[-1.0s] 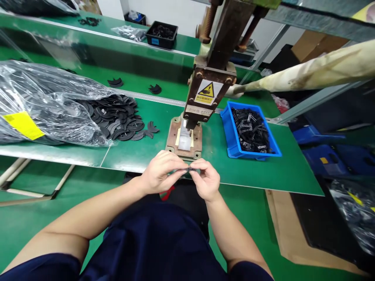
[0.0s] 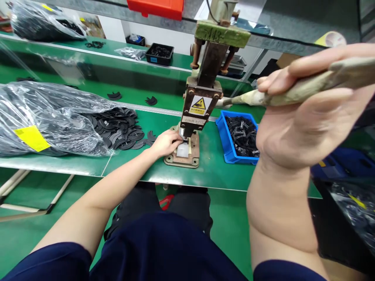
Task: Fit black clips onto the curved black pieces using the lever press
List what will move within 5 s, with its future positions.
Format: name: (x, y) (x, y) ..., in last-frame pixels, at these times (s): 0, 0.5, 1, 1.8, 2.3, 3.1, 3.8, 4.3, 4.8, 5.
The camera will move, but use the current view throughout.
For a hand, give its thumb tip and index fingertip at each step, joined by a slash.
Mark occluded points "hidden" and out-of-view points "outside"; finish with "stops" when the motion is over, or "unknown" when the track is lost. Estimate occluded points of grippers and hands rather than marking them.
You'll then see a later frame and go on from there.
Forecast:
tape-wrapped press lever: (299, 88) (230, 139) (228, 138) stops
curved black piece: hidden (150, 138) (151, 136) (160, 132) (172, 132) (179, 139) (180, 139) (179, 142) (179, 142) (182, 144)
left hand: (182, 141)/(182, 142) (181, 142)/(182, 142) (155, 140)/(153, 132) (164, 134)/(167, 126) (178, 134)/(173, 134) (185, 140)/(176, 139) (186, 142)/(184, 139) (182, 143)/(181, 141) (186, 137)/(181, 139) (181, 135)/(179, 137)
right hand: (367, 85)/(309, 52) (219, 172)/(220, 176) stops

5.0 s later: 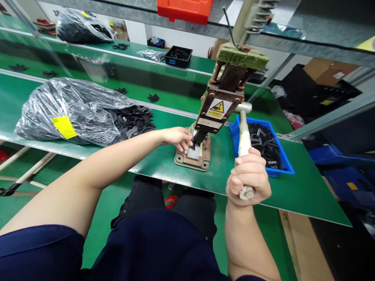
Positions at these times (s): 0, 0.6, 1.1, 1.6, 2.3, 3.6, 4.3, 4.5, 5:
tape-wrapped press lever: (245, 143) (242, 142) (240, 140) (239, 141) (241, 142) (306, 99) stops
curved black piece: hidden hidden hidden hidden hidden (187, 143) (185, 161) (187, 159) (191, 160)
small black clip: hidden hidden hidden hidden hidden (191, 141) (197, 169) stops
curved black piece: (193, 145) (194, 144) (194, 144) (194, 144) (194, 144) (190, 140) (195, 167) (194, 164) (192, 162)
curved black piece: hidden (164, 138) (174, 133) (180, 134) (189, 136) (183, 144) (181, 163) (182, 162) (190, 160)
left hand: (194, 136)/(191, 138) (162, 143)/(166, 136) (170, 136)/(174, 135) (182, 137)/(177, 138) (192, 140)/(188, 140) (191, 138)/(186, 141) (195, 163)/(189, 164) (197, 162)/(187, 164) (192, 163)/(178, 167)
right hand: (233, 177)/(234, 180) (233, 176)/(235, 180) (233, 175)/(238, 180) (233, 175)/(235, 179) (235, 177)/(236, 181) (278, 131)/(309, 107) (189, 167)/(192, 165) (191, 167)/(193, 165) (191, 171)/(190, 167)

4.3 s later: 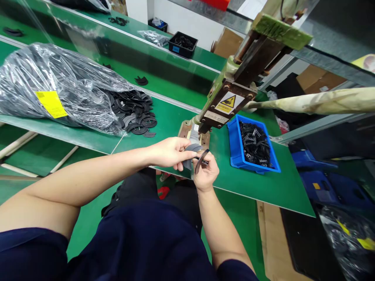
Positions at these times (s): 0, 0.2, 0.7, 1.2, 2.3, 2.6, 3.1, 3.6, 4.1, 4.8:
curved black piece: (192, 152) (195, 152) (202, 154) (199, 157) (185, 93) stops
small black clip: (203, 162) (206, 161) (206, 161) (208, 161) (186, 90) stops
curved black piece: (201, 159) (201, 157) (201, 155) (198, 159) (185, 93) stops
curved black piece: (190, 154) (192, 154) (201, 153) (196, 157) (185, 93) stops
curved black piece: hidden hidden hidden hidden hidden (162, 134) (156, 146) (157, 146) (186, 168) (186, 136)
small black clip: hidden hidden hidden hidden hidden hidden (259, 160) (268, 153) (191, 170) (190, 137)
left hand: (201, 156)/(194, 156) (203, 155)/(192, 156) (196, 156)/(181, 158) (198, 154)/(188, 157) (184, 100)/(182, 101) (172, 134)/(170, 132) (166, 148)/(163, 148) (167, 147)/(164, 149) (187, 174)/(191, 166) (184, 138)/(186, 138)
right hand: (192, 159)/(195, 158) (194, 160)/(195, 158) (193, 163)/(193, 160) (193, 163)/(194, 158) (214, 165)/(212, 163) (238, 162)/(234, 160) (258, 156)/(262, 158) (270, 151)/(268, 149) (193, 172)/(192, 168) (303, 145)/(316, 127)

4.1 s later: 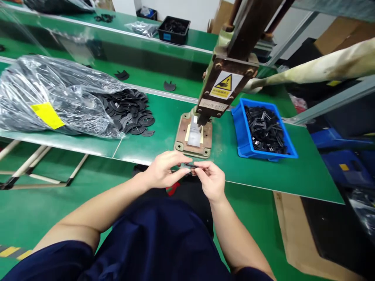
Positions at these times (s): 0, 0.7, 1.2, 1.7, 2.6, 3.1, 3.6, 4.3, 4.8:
tape-wrapped press lever: (319, 69) (319, 69) (341, 101) (256, 128) stops
curved black piece: (186, 165) (184, 131) (195, 129) (194, 129) (195, 130) (195, 130) (195, 130) (195, 130) hidden
small black clip: (193, 167) (189, 131) (198, 130) (197, 130) hidden hidden hidden hidden hidden
curved black piece: hidden hidden hidden hidden (158, 133) (160, 136) (168, 126) (191, 125) (191, 126)
left hand: (188, 172)/(192, 163) (182, 134)/(185, 133) (191, 131)/(194, 131) (188, 130)/(192, 129) (160, 137)/(161, 132) (158, 139)/(157, 134) (175, 132)/(164, 128) (200, 127)/(189, 126) (200, 129)/(189, 127)
right hand: (195, 168)/(194, 164) (325, 125)/(344, 97) unknown

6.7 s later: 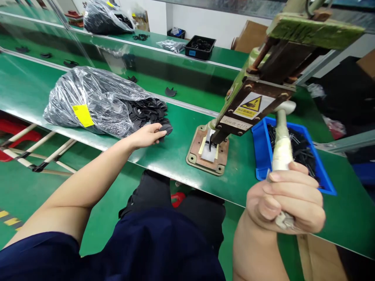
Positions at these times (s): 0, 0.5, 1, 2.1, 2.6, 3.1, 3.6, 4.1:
tape-wrapped press lever: (282, 154) (284, 154) (284, 153) outside stops
curved black piece: hidden hidden hidden (199, 147) (196, 167) (197, 167) (204, 174) (190, 141)
small black clip: hidden hidden hidden (205, 146) (210, 174) (210, 176) (208, 179) hidden
curved black piece: (210, 144) (210, 144) (210, 144) (204, 146) (207, 172) (203, 172) (206, 172) (190, 141)
curved black piece: (166, 129) (204, 134) (205, 136) (192, 146) (188, 170) (190, 170) (201, 177) (190, 141)
left hand: (169, 134)/(163, 136) (208, 137)/(202, 137) (208, 141)/(203, 139) (204, 143)/(195, 144) (208, 167)/(198, 166) (205, 167)/(194, 163) (205, 171)/(190, 173) (196, 138)/(188, 143)

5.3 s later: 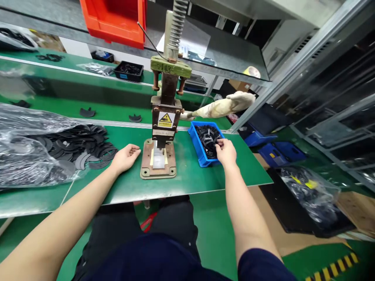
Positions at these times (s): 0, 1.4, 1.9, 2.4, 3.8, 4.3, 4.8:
tape-wrapped press lever: (220, 108) (220, 108) (220, 108) (231, 102) hidden hidden hidden
curved black piece: (132, 151) (145, 183) (153, 185) (153, 152) hidden hidden hidden
small black clip: (217, 144) (163, 184) (158, 185) (158, 152) hidden hidden hidden
curved black piece: hidden hidden hidden hidden (117, 147) (126, 147) (137, 154)
left hand: (141, 151)/(139, 150) (148, 185)/(148, 180) (157, 189)/(153, 189) (152, 151)/(149, 150) (115, 153)/(115, 147) (127, 153)/(125, 153) (139, 159)/(132, 158)
right hand: (215, 144)/(216, 143) (162, 187)/(163, 183) (160, 188)/(154, 183) (225, 128)/(225, 108) unknown

